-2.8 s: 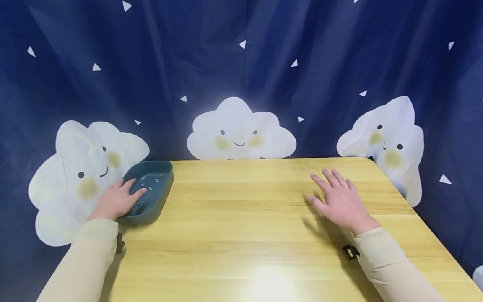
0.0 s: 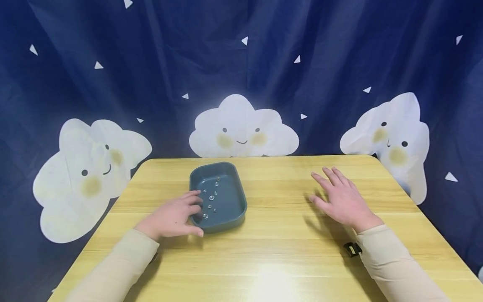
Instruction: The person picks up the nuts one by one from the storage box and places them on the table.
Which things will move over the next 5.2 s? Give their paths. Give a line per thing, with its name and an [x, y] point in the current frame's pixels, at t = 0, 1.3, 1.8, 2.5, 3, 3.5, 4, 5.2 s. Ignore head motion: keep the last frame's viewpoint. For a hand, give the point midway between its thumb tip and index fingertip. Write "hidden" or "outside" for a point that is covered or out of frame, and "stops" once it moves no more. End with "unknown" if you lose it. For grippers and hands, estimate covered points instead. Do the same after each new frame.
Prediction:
blue plastic storage box: [217, 197] [255, 212] stops
silver metal nut: [205, 216] [205, 216] [205, 216] hidden hidden hidden hidden [275, 189]
left hand: [198, 226] [233, 246] stops

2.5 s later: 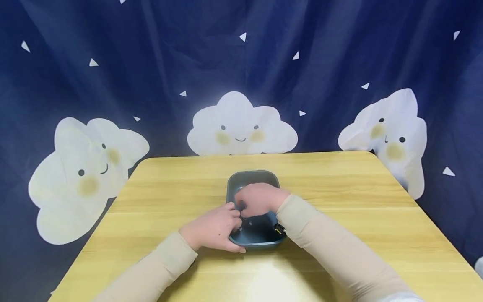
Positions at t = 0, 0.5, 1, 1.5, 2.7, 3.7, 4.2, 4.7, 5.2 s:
silver metal nut: hidden hidden hidden hidden [275, 186] [297, 199] [297, 198] hidden hidden
right hand: [241, 213] [237, 230] [238, 225] [241, 220] [277, 187] [298, 199] [297, 199] [296, 196] [290, 191]

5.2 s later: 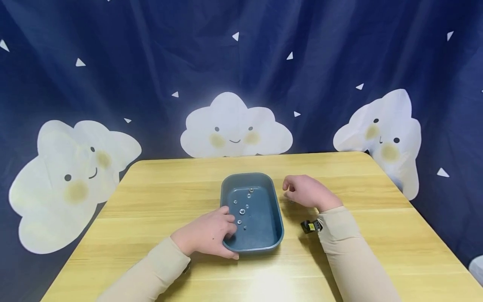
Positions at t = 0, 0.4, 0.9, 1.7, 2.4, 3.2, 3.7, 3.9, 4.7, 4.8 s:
right hand: [286, 193] [273, 193] [251, 199] [243, 216] [247, 223] [242, 220] [241, 207] [241, 199] [270, 188] [271, 188]

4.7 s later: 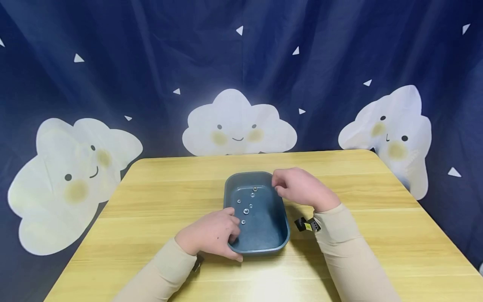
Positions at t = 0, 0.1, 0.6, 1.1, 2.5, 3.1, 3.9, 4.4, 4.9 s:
right hand: [275, 188] [276, 189] [291, 188] [299, 194] [299, 192] [283, 186] [251, 195] [241, 211] [239, 220]

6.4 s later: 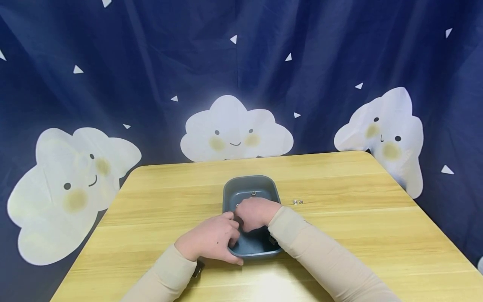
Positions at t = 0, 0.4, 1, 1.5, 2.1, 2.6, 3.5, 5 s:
small silver metal nut: hidden hidden hidden hidden hidden [279, 193] [298, 192] [303, 200]
right hand: [243, 227] [245, 227] [246, 218] [249, 205] [263, 195] [281, 193] [303, 192] [303, 195]

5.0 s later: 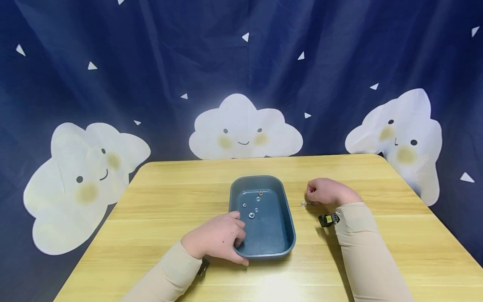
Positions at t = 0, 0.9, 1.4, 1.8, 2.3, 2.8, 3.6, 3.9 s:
right hand: [311, 197] [297, 193] [275, 198] [256, 202] [249, 209] [251, 215] [254, 217] [254, 219]

